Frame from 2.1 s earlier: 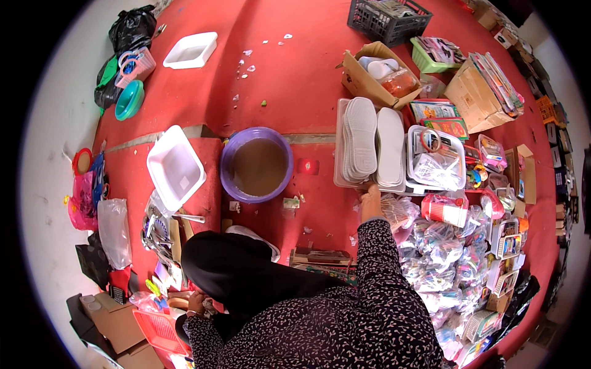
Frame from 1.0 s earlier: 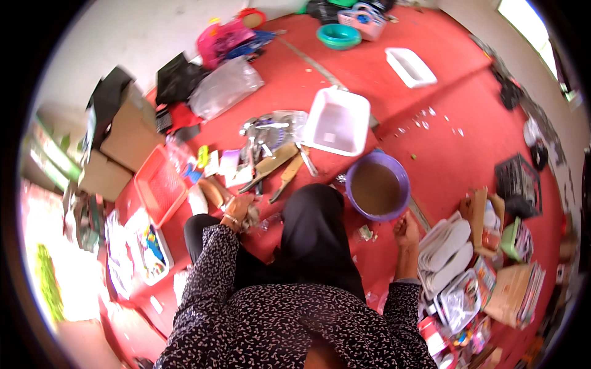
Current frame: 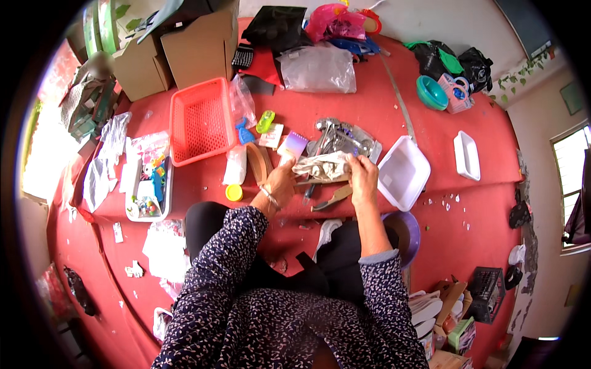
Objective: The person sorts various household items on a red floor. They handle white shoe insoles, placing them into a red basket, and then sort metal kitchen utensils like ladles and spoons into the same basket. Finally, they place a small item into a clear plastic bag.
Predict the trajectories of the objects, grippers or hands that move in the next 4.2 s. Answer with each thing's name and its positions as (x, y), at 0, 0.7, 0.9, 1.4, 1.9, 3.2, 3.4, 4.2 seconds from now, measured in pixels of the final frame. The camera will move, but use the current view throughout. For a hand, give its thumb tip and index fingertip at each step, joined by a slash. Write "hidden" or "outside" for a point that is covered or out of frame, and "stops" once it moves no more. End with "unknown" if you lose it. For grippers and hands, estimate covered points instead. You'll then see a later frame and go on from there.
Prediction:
white cleaning rag: (321, 167) (336, 187) (330, 183) (316, 173) (293, 171) (394, 247) stops
left hand: (294, 158)/(306, 164) (306, 177)/(319, 188) (299, 176)/(316, 181) (314, 187)/(325, 187) (286, 167)/(306, 169) (298, 211)/(301, 213) (301, 224)/(299, 227) (285, 252)/(286, 248)
right hand: (345, 159)/(344, 166) (341, 162)/(344, 168) (299, 185)/(301, 183) (331, 162)/(333, 162) (296, 189)/(296, 173) (408, 250)/(405, 251) (406, 224)/(403, 225) (361, 207)/(367, 206)

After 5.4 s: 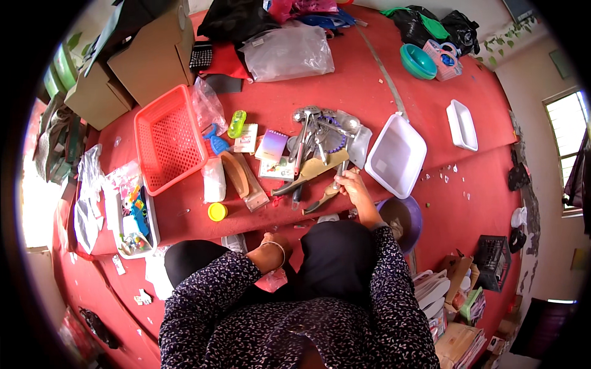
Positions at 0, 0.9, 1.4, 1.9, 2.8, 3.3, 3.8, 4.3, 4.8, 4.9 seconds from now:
steel slotted ladle: (348, 148) (318, 122) (291, 141) (247, 157) (249, 162) (250, 152) (258, 149) (265, 150) (268, 157) (268, 156)
cleaver with cardboard blade sleeve: (314, 169) (314, 169) (314, 169) (314, 169) (302, 146) (319, 122) (289, 115) (301, 114) (412, 155) (407, 151)
left hand: (283, 257)/(280, 254) (284, 253)/(286, 247) (274, 185)/(276, 185) (260, 172)/(269, 178) (260, 175)/(265, 185) (261, 169)/(269, 179) (263, 171)/(273, 184) (264, 173)/(273, 186) (269, 177)/(276, 191) (269, 178)/(276, 192)
right hand: (337, 175)/(337, 179) (325, 143)/(328, 145) (290, 189)/(288, 187) (263, 206)/(263, 212) (285, 175)/(292, 176) (340, 162)/(324, 158) (312, 167)/(308, 159) (321, 166)/(330, 150) (407, 165)/(405, 169) (396, 164)/(399, 167)

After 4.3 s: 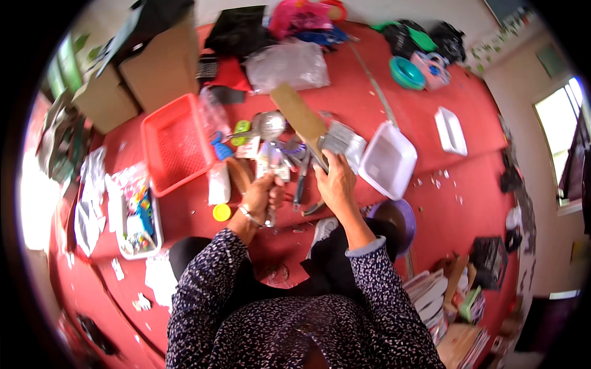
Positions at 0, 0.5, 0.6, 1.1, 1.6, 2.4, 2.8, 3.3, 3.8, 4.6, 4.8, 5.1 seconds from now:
steel slotted ladle: (271, 152) (275, 158) (276, 158) (281, 165) (291, 170) (222, 159) (150, 170) (120, 192) (141, 174) (175, 145) (214, 130) (274, 129)
cleaver with cardboard blade sleeve: (303, 120) (400, 160) (396, 157) (379, 158) (378, 157) (250, 113) (182, 134) (332, 142) stops
red perforated plastic basket: (176, 144) (176, 144) (176, 144) (176, 144) (176, 144) (176, 144) (176, 144) (175, 145) (178, 141) (250, 103) (309, 104) (326, 139)
left hand: (270, 171)/(278, 183) (274, 176)/(280, 189) (273, 178)/(280, 190) (277, 183)/(283, 195) (287, 189)/(290, 202) (243, 177)/(255, 183) (172, 171)/(184, 171) (135, 188)/(144, 184) (155, 174)/(164, 174) (188, 157)/(199, 163) (221, 151)/(233, 160) (270, 149)/(282, 167)
right hand: (321, 165)/(329, 151) (398, 168)/(398, 173) (389, 168)/(392, 171) (372, 166)/(372, 169) (369, 165)/(369, 168) (272, 137)/(275, 142) (184, 154)/(192, 157) (211, 156)/(216, 165) (206, 158)/(204, 163) (290, 137)/(292, 135) (340, 151)/(342, 151) (348, 177)/(349, 177)

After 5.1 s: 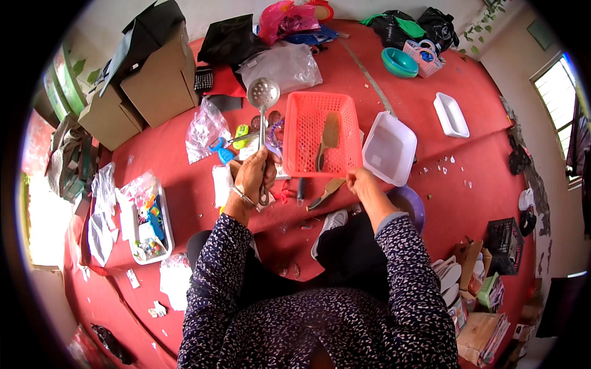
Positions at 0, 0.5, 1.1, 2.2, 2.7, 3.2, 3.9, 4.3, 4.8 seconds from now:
white cleaning rag: hidden hidden hidden (401, 209) (394, 223) (388, 235) (398, 232) hidden hidden
steel slotted ladle: (262, 127) (277, 138) (304, 146) (254, 128) (273, 133) (283, 133) (286, 133) (282, 133) (294, 135)
left hand: (260, 147)/(273, 162) (278, 157)/(292, 173) (298, 179)/(308, 190) (248, 157)/(259, 166) (262, 164)/(267, 174) (273, 162)/(279, 169) (277, 161)/(285, 166) (274, 164)/(279, 172) (288, 165)/(295, 171)
right hand: (347, 169)/(348, 169) (346, 150)/(353, 154) (298, 151)/(296, 166) (335, 161)/(338, 167) (401, 221)/(401, 217) (391, 228)/(392, 225) (408, 224)/(407, 222) (387, 239)/(387, 239) (402, 224)/(401, 223)

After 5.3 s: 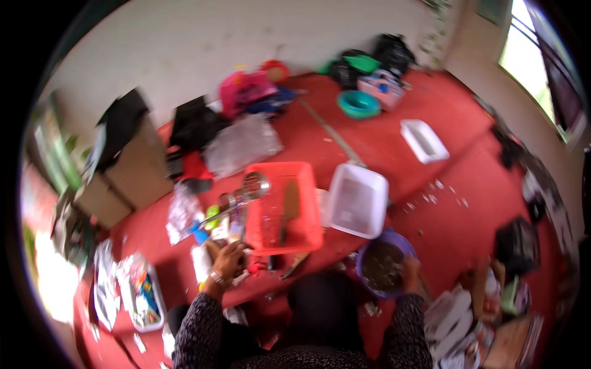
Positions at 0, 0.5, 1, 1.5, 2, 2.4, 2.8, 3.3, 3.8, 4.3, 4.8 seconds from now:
white cleaning rag: hidden (409, 255) (404, 251) (404, 253) (404, 255) (374, 213) (246, 205) (236, 200) (252, 196) (235, 209) (279, 181)
steel slotted ladle: (245, 208) (250, 209) (247, 218) (259, 216) (263, 196) (254, 226) (253, 237) (243, 230) (234, 226) (241, 225) (252, 233)
left hand: (241, 250)/(249, 249) (239, 241)/(249, 247) (238, 247)/(247, 252) (246, 246)/(254, 253) (244, 250)/(255, 253) (248, 258)/(259, 247) (249, 265)/(259, 259) (240, 264)/(251, 257) (233, 263)/(243, 256) (230, 267)/(244, 268) (239, 270)/(253, 269)
right hand: (402, 259)/(407, 254) (415, 250)/(415, 252) (410, 240)/(410, 244) (410, 243)/(409, 247) (411, 241)/(405, 246) (372, 210)/(374, 201) (266, 207)/(256, 198) (261, 198)/(253, 186) (272, 194)/(270, 184) (258, 208)/(253, 196) (296, 177)/(296, 168)

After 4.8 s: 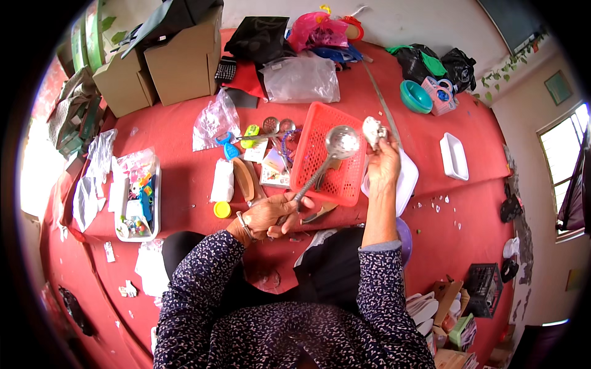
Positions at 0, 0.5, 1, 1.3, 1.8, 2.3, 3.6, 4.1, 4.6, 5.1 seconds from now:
white cleaning rag: (373, 132) (323, 144) (326, 177) (318, 190) (333, 163) (317, 164) hidden (305, 151) (331, 166) (324, 180)
steel slotted ladle: (323, 168) (306, 162) (287, 152) (316, 158) (331, 148) (321, 149) (336, 147) stops
left hand: (296, 202)/(309, 205) (285, 206)/(290, 181) (286, 189)/(291, 190) (304, 194)/(309, 203) (301, 245)/(294, 243) (304, 251)/(298, 245) (293, 259)/(293, 257) (291, 258)/(293, 254) (274, 166)/(283, 167) (274, 166)/(274, 171)
right hand: (379, 135)/(380, 127) (329, 143)/(329, 135) (330, 152)/(326, 158) (310, 166)/(308, 173) (325, 150)/(325, 156) (311, 153)/(308, 151) (286, 157)/(292, 156) (295, 137)/(296, 140) (330, 142)/(324, 141) (309, 159)/(311, 161)

